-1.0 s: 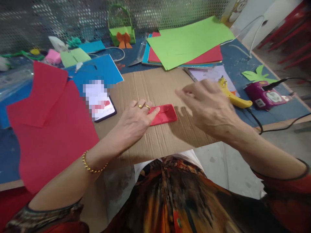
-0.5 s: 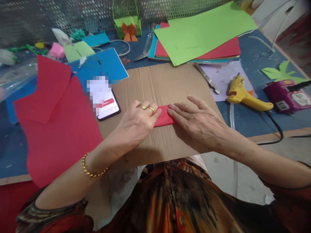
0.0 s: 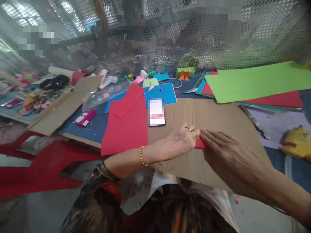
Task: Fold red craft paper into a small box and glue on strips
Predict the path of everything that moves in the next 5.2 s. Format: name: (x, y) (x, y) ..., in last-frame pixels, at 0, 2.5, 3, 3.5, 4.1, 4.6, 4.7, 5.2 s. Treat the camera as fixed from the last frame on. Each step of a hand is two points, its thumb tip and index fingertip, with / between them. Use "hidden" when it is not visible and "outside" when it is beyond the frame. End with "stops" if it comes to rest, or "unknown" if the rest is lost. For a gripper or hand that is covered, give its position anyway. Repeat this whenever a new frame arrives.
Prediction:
small folded red paper box: (200, 141) (199, 108) stops
large red paper sheet: (126, 126) (122, 125) (122, 121) (114, 105) (146, 125) (111, 114) (110, 114) (107, 113)
red paper strip: (129, 100) (129, 100) (131, 101) (121, 70) (227, 72) (261, 118) (239, 128) (224, 136)
left hand: (195, 136)/(193, 140) (139, 108)/(130, 105) (130, 108)/(120, 105) (109, 89)/(106, 78) (154, 98)/(156, 82) (121, 94)/(108, 86) unknown
right hand: (214, 154)/(198, 133) (240, 158)/(224, 150) (251, 174)/(231, 163) (251, 160)/(228, 147) (242, 67)/(248, 78) (278, 132)/(287, 137) (258, 138)/(265, 143) (253, 144)/(244, 142)

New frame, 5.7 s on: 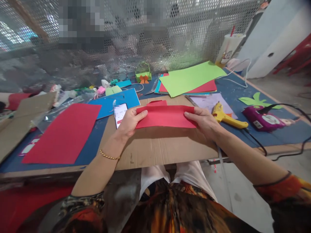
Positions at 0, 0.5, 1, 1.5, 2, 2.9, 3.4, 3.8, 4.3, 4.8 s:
red paper strip: (165, 117) (166, 118) (168, 117) (165, 119) (165, 119) (172, 126) (176, 132) (177, 131) (170, 126) (173, 126)
left hand: (154, 113)/(154, 111) (153, 116)/(151, 110) (152, 117)/(150, 116) (144, 121)/(145, 124) (151, 121)/(151, 113) (171, 128)/(166, 137) (177, 134)/(172, 140) (180, 136)/(174, 141) (170, 132)/(163, 136) (175, 133)/(168, 136)
right hand: (183, 114)/(181, 113) (186, 114)/(180, 110) (184, 117)/(185, 117) (189, 118)/(187, 118) (182, 116)/(182, 112) (186, 121)/(190, 124) (178, 119)/(183, 125) (180, 121)/(184, 127) (203, 107)/(208, 117) (190, 116)/(194, 123)

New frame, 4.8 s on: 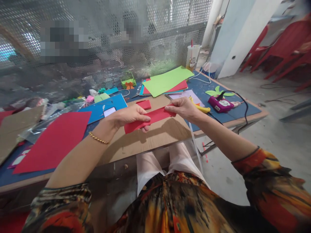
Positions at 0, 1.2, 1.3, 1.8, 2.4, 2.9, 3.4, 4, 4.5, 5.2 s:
red paper strip: (153, 117) (158, 121) (159, 121) (151, 123) (151, 122) (138, 120) (142, 127) (143, 135) (141, 137) (140, 137)
small metal knife: (169, 98) (169, 98) (169, 98) (169, 98) (169, 98) (169, 98) (169, 98) (175, 135) (175, 138) (171, 139)
left hand: (156, 123)/(151, 126) (154, 113)/(152, 118) (162, 118)/(155, 122) (150, 123)/(142, 127) (135, 118)/(135, 115) (137, 126)/(141, 127) (154, 136)/(151, 129) (159, 136)/(158, 128) (156, 136)/(157, 132) (155, 136)/(157, 134)
right hand: (164, 107)/(171, 114) (167, 114)/(173, 119) (165, 114)/(171, 120) (175, 108)/(174, 112) (169, 116)/(170, 121) (177, 110)/(178, 117) (172, 104)/(173, 105) (183, 142)/(189, 149) (178, 145)/(183, 151) (177, 147)/(181, 155)

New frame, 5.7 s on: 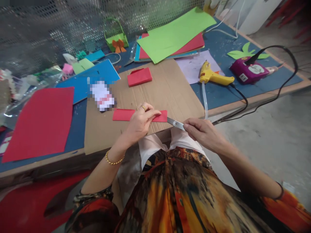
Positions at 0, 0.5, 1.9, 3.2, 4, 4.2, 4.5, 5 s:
red paper strip: (140, 115) (140, 115) (153, 118) (152, 118) (165, 119) (168, 118) stops
small metal knife: (177, 124) (176, 127) (180, 127) (176, 128) (183, 127) (182, 127) (180, 126) (176, 129)
left hand: (157, 114)/(163, 114) (152, 115)/(166, 113) (158, 136)/(161, 116) (163, 130)/(170, 115) (182, 135)/(180, 113) (167, 126)/(174, 116) (154, 125)/(166, 119) (152, 124)/(166, 112)
right hand: (185, 125)/(192, 135) (183, 128)/(192, 138) (185, 127)/(196, 139) (184, 128)/(188, 138) (186, 127)/(188, 133) (186, 127)/(189, 131) (185, 126)/(186, 130) (183, 128)/(184, 134)

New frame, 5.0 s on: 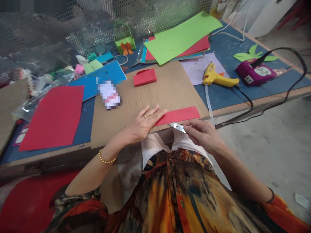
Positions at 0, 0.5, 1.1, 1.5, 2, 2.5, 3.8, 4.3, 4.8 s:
red paper strip: (171, 117) (172, 118) (171, 121) (170, 122) (166, 119) (166, 119) (164, 122) (165, 121) (168, 116)
small metal knife: (178, 127) (172, 132) (170, 134) (167, 134) (160, 134) (157, 136) (179, 62) (179, 68) (179, 68)
left hand: (155, 122)/(169, 111) (157, 126)/(170, 113) (144, 124)/(162, 120) (149, 124)/(162, 120) (144, 126)/(156, 118) (143, 126)/(157, 119) (148, 128)/(154, 122) (149, 121)/(152, 123) (162, 136)/(162, 121)
right hand: (185, 128)/(186, 134) (177, 130)/(182, 139) (178, 132)/(183, 141) (172, 131)/(177, 139) (166, 132)/(171, 141) (164, 134)/(174, 143) (184, 60)/(186, 71) (177, 136)/(173, 124) (196, 91)/(189, 93)

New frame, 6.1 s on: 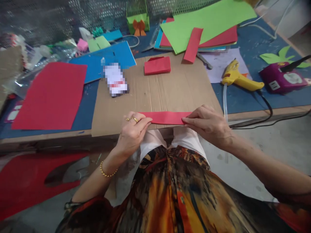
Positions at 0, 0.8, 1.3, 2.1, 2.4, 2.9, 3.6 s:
left hand: (151, 120)/(154, 120) (148, 116)/(147, 122) (149, 117)/(144, 121) (144, 117)/(142, 121) (144, 118)/(142, 122) (142, 117)/(138, 121) (145, 119)/(147, 122)
right hand: (188, 122)/(183, 123) (188, 118)/(189, 123) (188, 118)/(189, 121) (188, 117)/(190, 122) (188, 117)/(191, 122) (188, 117)/(190, 122) (191, 116)/(190, 119)

